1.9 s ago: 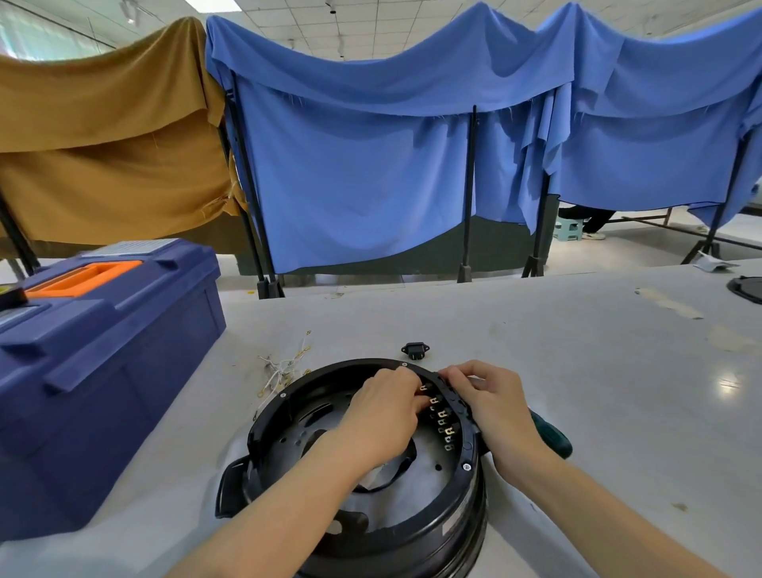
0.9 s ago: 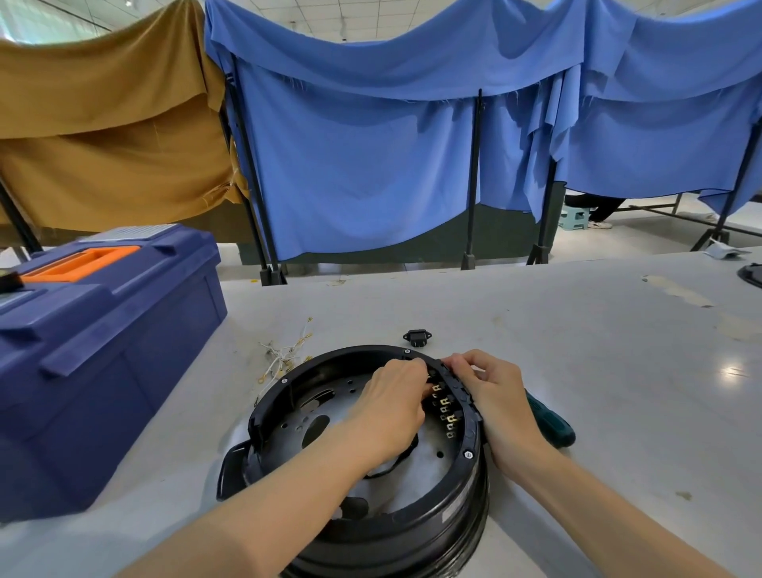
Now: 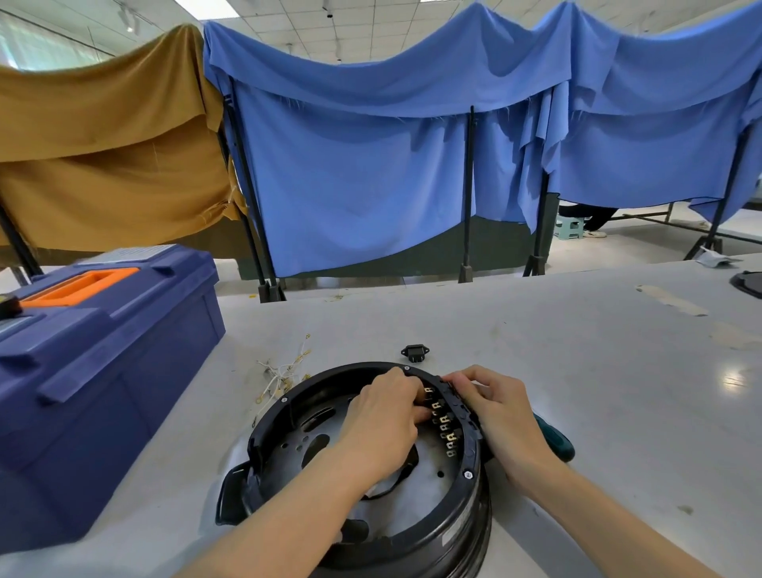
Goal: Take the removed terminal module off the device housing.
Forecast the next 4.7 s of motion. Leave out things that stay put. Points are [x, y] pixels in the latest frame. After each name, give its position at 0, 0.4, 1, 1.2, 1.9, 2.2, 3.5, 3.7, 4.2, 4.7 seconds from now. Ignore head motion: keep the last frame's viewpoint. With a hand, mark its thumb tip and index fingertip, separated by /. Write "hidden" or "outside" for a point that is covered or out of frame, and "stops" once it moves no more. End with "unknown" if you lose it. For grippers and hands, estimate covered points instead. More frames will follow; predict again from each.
small black and red terminal module: hidden [449, 387] [470, 382] [487, 369] [444, 383] stops
left hand: [423, 395]/[422, 400] [413, 406]/[416, 409] [427, 379]/[413, 381] [423, 375]/[412, 346] [407, 382]/[418, 344] [424, 425]/[424, 415] [434, 411]/[429, 421] [434, 408]/[430, 415] [432, 409]/[427, 418] [431, 413]/[420, 426]
right hand: [450, 372]/[436, 387] [449, 366]/[437, 391] [468, 357]/[460, 374] [482, 350]/[478, 362] [446, 351]/[462, 372] [449, 368]/[445, 388] [452, 390]/[437, 408] [452, 391]/[437, 408] [460, 384]/[437, 403] [455, 384]/[439, 413]

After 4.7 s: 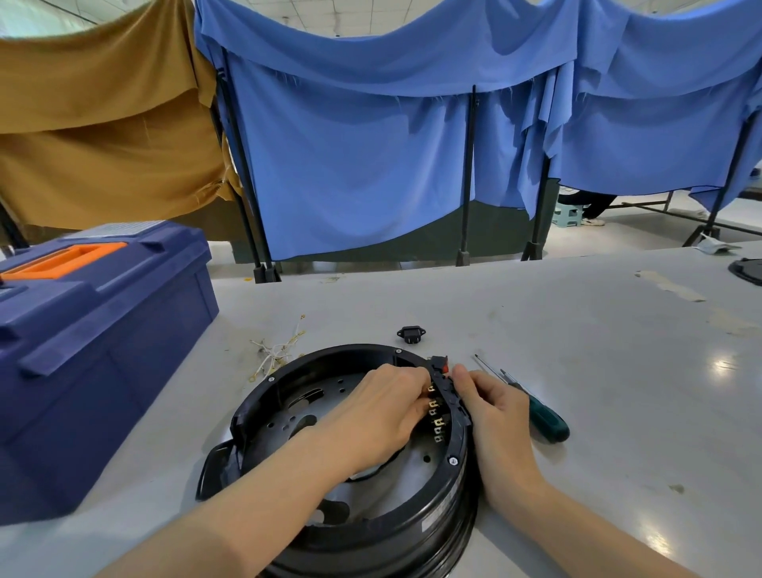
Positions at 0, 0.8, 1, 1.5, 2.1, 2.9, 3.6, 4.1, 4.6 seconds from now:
round black housing with metal chassis: [354, 458] [352, 451] [353, 450] [354, 444] [353, 450] [334, 446] [332, 452] stops
small black and red terminal module: hidden [459, 387] [494, 357] [460, 367] [455, 359] stops
left hand: [427, 392]/[415, 404] [423, 398]/[415, 403] [423, 396]/[415, 401] [425, 396]/[417, 399] [421, 400]/[415, 401] [411, 407]/[413, 404] [418, 388]/[414, 394] stops
right hand: [452, 364]/[435, 392] [453, 366]/[439, 384] [498, 331]/[484, 358] [473, 360]/[475, 361] [456, 348]/[451, 367] [420, 352]/[409, 375] [436, 371]/[416, 369] [436, 380]/[418, 372] [434, 380]/[418, 373]

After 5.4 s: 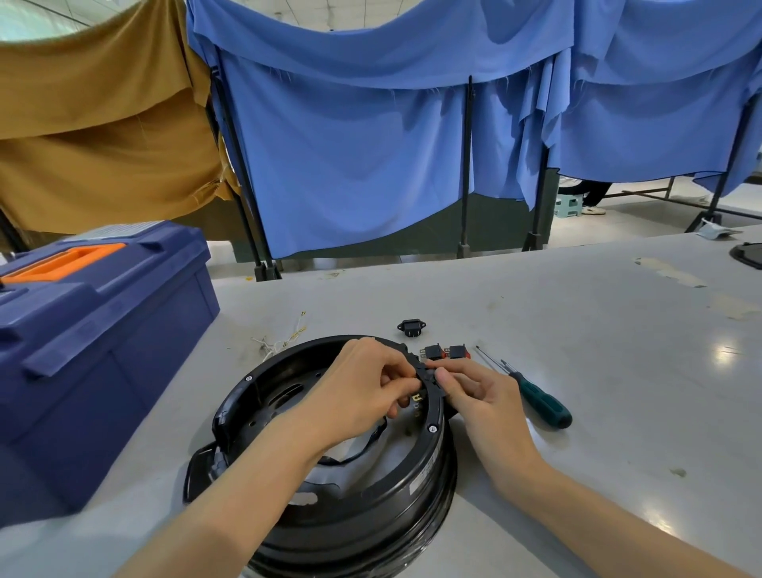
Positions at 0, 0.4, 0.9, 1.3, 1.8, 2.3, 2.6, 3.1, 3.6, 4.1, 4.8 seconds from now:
round black housing with metal chassis: [333, 447] [334, 445] [334, 444] [332, 443] [334, 440] [335, 441] [336, 442] [332, 444] [313, 454] stops
small black and red terminal module: hidden [434, 377] [435, 377] [466, 356] [478, 349] [445, 367] [444, 365] [441, 366] stops
left hand: [417, 378]/[417, 389] [408, 383]/[408, 402] [411, 380]/[414, 398] [407, 377]/[411, 384] [410, 374]/[412, 381] [408, 375]/[410, 382] [407, 374]/[410, 380] [409, 407]/[412, 388] [402, 414]/[405, 409] stops
right hand: [435, 372]/[423, 366] [433, 370]/[423, 364] [434, 371]/[424, 366] [470, 345]/[458, 351] [487, 342]/[485, 353] [445, 353]/[455, 368] [445, 353]/[454, 367] [429, 363]/[423, 377] [419, 406]/[411, 382] stops

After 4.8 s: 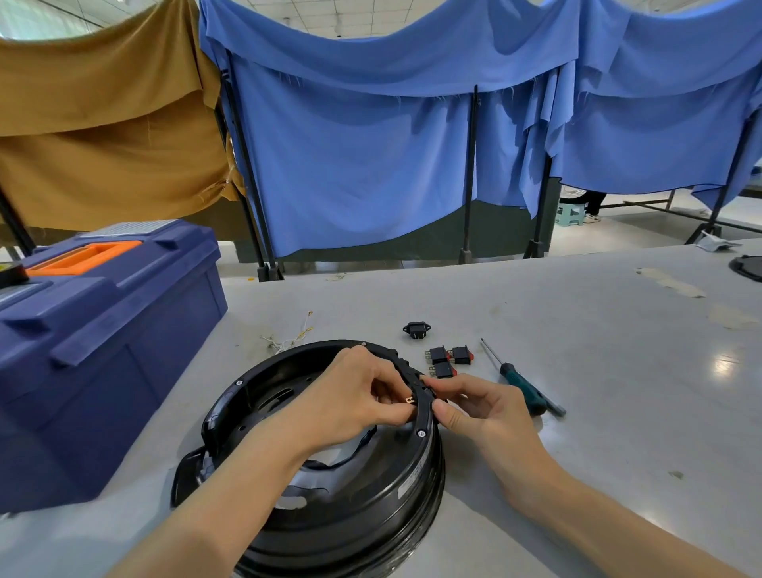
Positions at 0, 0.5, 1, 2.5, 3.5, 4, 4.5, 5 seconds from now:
round black housing with metal chassis: [323, 453] [323, 453] [323, 455] [324, 445] [346, 457] [404, 419] [440, 318] [465, 334]
small black and red terminal module: [425, 398] [430, 397] [437, 396] [465, 367] stops
left hand: [414, 410]/[414, 410] [409, 414]/[411, 417] [413, 411]/[417, 415] [413, 406]/[406, 408] [489, 444]/[432, 406] [518, 344]/[485, 357] [474, 164]/[477, 201] [302, 76]/[320, 167]
right hand: [427, 407]/[420, 381] [428, 414]/[424, 393] [425, 413]/[423, 387] [487, 364]/[477, 361] [458, 401]/[460, 416] [514, 346]/[491, 358] [482, 383]/[470, 357] [560, 348]/[550, 324]

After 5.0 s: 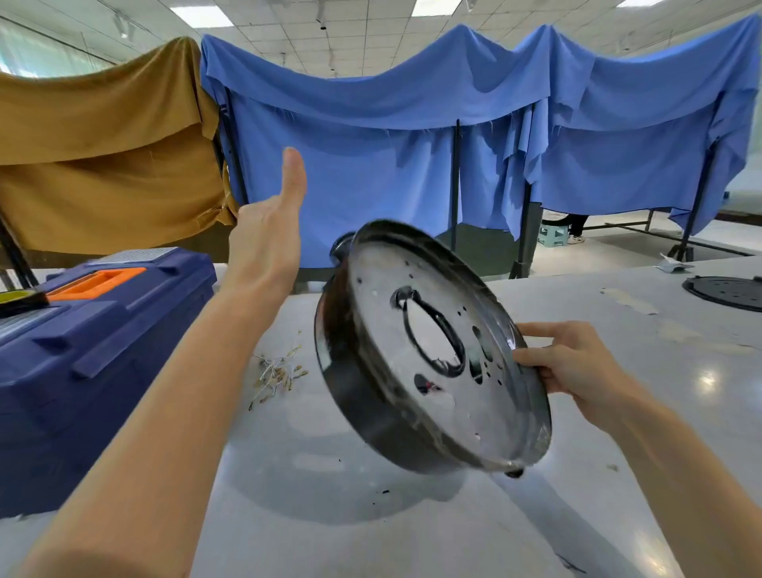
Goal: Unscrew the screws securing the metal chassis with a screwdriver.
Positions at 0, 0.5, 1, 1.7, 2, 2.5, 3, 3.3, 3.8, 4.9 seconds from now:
round black housing with metal chassis: [431, 348] [403, 446] [387, 469] [384, 473] [385, 474] [384, 473] [376, 490] stops
green-handled screwdriver: [477, 391] [477, 391] [477, 391] [482, 392] [473, 388] [454, 292] [443, 321] [436, 339] [429, 339] [392, 328]
left hand: [289, 146]/[304, 211] [361, 343]/[350, 335] [326, 376]/[312, 383] [328, 375]/[326, 367] [327, 375]/[327, 367] [403, 390]/[412, 363] [396, 403]/[389, 398] [397, 399]/[376, 403] [397, 396]/[376, 400] [393, 399]/[369, 407]
right hand: [511, 358]/[501, 338] [494, 386]/[467, 376] [450, 384]/[438, 376] [466, 394]/[507, 395] [465, 399]/[500, 381] [466, 295]/[471, 291] [439, 270]/[454, 296] [438, 287]/[452, 314] [431, 286]/[446, 316] [402, 283]/[391, 303]

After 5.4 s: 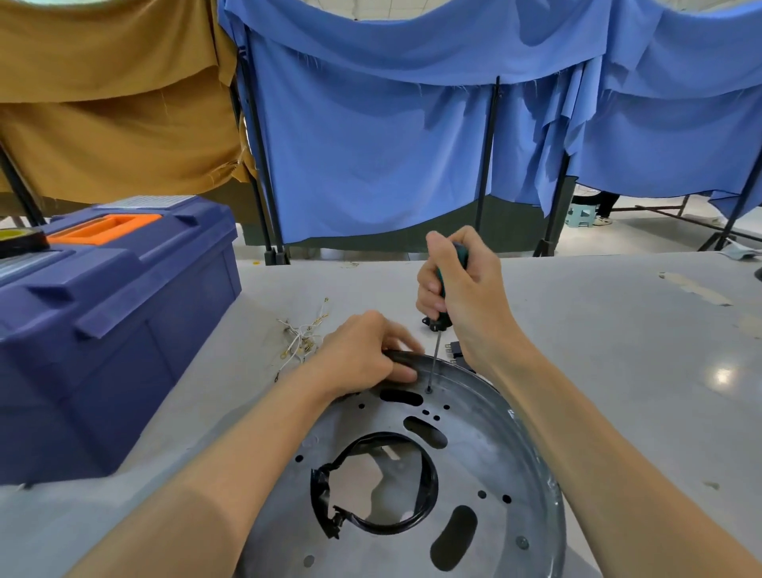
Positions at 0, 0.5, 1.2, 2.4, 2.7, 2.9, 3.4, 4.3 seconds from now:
green-handled screwdriver: [444, 307] [437, 310] [431, 296] [437, 298] [428, 298] [435, 297] [437, 297] [428, 298]
left hand: [412, 375]/[422, 359] [436, 341]/[441, 340] [438, 309]/[435, 320] [431, 311]/[441, 320] [449, 325]/[422, 327] [427, 306]/[438, 320] [437, 313]/[436, 321] [443, 315]/[443, 324]
right hand: [430, 236]/[447, 261] [419, 236]/[431, 262] [431, 248]/[416, 240] [423, 267]/[413, 249] [435, 275]/[410, 236] [445, 265]/[418, 249] [429, 264]/[414, 251] [415, 265]/[400, 249]

